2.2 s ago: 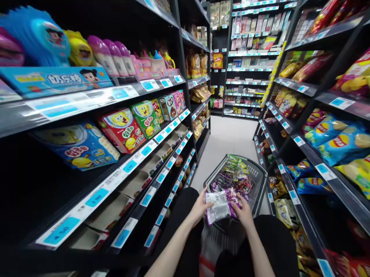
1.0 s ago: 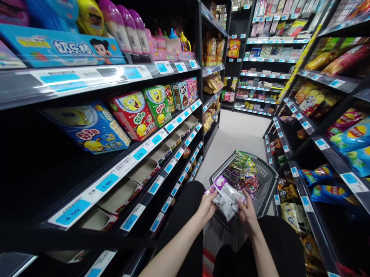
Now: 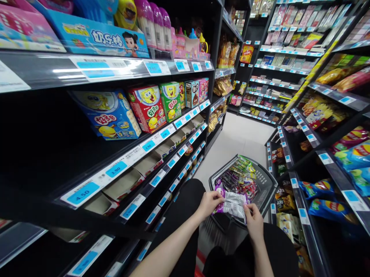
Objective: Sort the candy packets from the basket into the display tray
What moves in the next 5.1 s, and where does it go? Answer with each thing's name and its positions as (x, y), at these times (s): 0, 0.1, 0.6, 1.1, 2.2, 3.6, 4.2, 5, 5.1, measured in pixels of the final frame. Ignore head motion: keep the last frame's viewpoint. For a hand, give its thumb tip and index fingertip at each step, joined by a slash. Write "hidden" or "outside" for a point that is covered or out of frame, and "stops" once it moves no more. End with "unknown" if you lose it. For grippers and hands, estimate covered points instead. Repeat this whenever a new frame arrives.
left hand: (224, 199)/(224, 201) (224, 199)/(223, 201) (226, 201)/(221, 204) (224, 198)/(222, 197) (224, 194)/(218, 200) (229, 203)/(232, 198) (227, 203)/(225, 184) (226, 199)/(225, 201) (225, 199)/(224, 200)
right hand: (244, 205)/(244, 210) (244, 204)/(244, 210) (240, 205)/(244, 214) (240, 204)/(244, 211) (248, 204)/(249, 213) (224, 207)/(222, 207) (242, 207)/(248, 192) (242, 203)/(242, 208) (242, 202)/(242, 208)

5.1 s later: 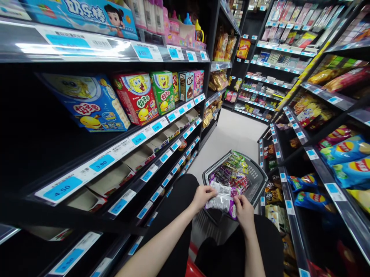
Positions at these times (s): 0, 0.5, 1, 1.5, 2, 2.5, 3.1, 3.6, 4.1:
purple candy packet: (223, 199) (229, 198) (226, 197) (229, 198) (228, 194) (226, 195) (218, 180) (215, 179) (215, 179)
left hand: (218, 193)/(217, 194) (213, 194)/(220, 192) (217, 189)/(211, 197) (215, 184)/(216, 192) (217, 193)/(215, 191) (215, 191)/(214, 182) (216, 189)/(215, 186) (216, 197)/(215, 195) (221, 204)/(219, 202)
right hand: (234, 196)/(234, 202) (247, 198)/(242, 196) (238, 199)/(238, 204) (247, 198)/(240, 201) (241, 200)/(241, 198) (237, 200)/(242, 191) (242, 188)/(244, 189) unknown

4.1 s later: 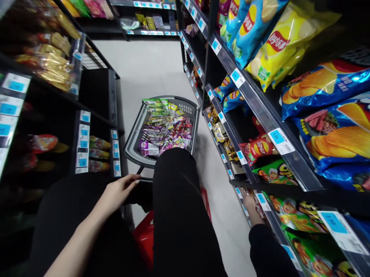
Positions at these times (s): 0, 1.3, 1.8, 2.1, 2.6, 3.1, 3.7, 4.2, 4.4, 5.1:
orange candy packet: hidden (116, 184) (122, 203) (112, 174) (126, 180) (128, 183) (130, 175) (132, 171) (122, 171) (123, 184)
left hand: (139, 182)/(141, 179) (77, 192)/(97, 174) (106, 201)/(121, 184) (99, 184)/(110, 173) (114, 196)/(116, 180) (110, 188)/(109, 190) (106, 185)/(117, 185) (112, 180)/(119, 184) (107, 187)/(114, 165) (102, 212)/(104, 167)
right hand: (246, 187)/(247, 185) (127, 176)/(139, 159) (116, 160)/(121, 158) (123, 188)/(144, 149) (142, 179)/(146, 173) (145, 172)/(158, 171) (147, 168)/(157, 171) (150, 166)/(158, 168) (136, 176)/(141, 176) (142, 178)/(152, 149)

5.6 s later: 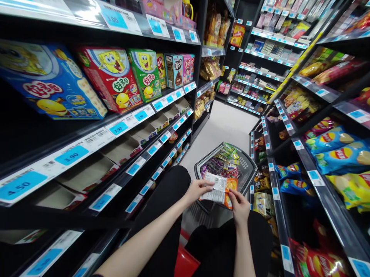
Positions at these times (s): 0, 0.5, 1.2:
left hand: (213, 188)/(214, 184) (211, 187)/(210, 185) (211, 186)/(207, 192)

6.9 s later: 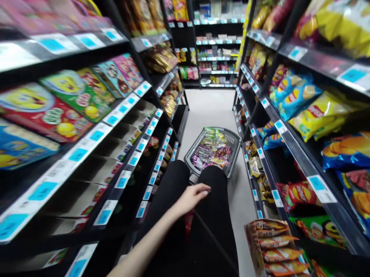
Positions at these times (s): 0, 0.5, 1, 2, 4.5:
cardboard display tray of orange packets: hidden (173, 223) (173, 216) (137, 222) (137, 222)
orange candy packet: hidden hidden hidden (207, 175) (152, 160)
left hand: (207, 192)/(211, 190) (137, 196)/(158, 186) (141, 186)/(158, 183) (161, 173)/(181, 144) (118, 187)/(160, 149)

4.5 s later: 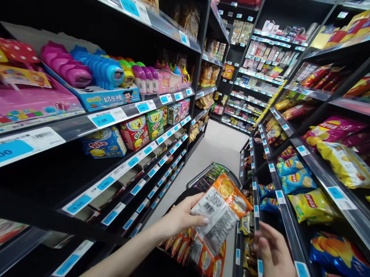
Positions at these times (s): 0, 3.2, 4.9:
orange candy packet: (220, 212) (221, 251) (235, 261)
left hand: (210, 224)/(218, 202) (212, 244)/(214, 246) (207, 260)/(221, 244)

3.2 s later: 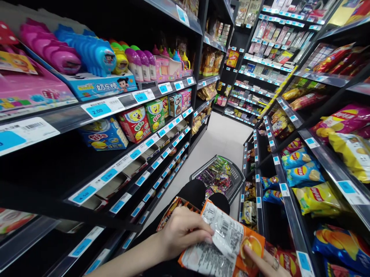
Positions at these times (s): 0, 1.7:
orange candy packet: (223, 245) (238, 254)
left hand: (214, 238)/(216, 239) (208, 253)/(223, 236)

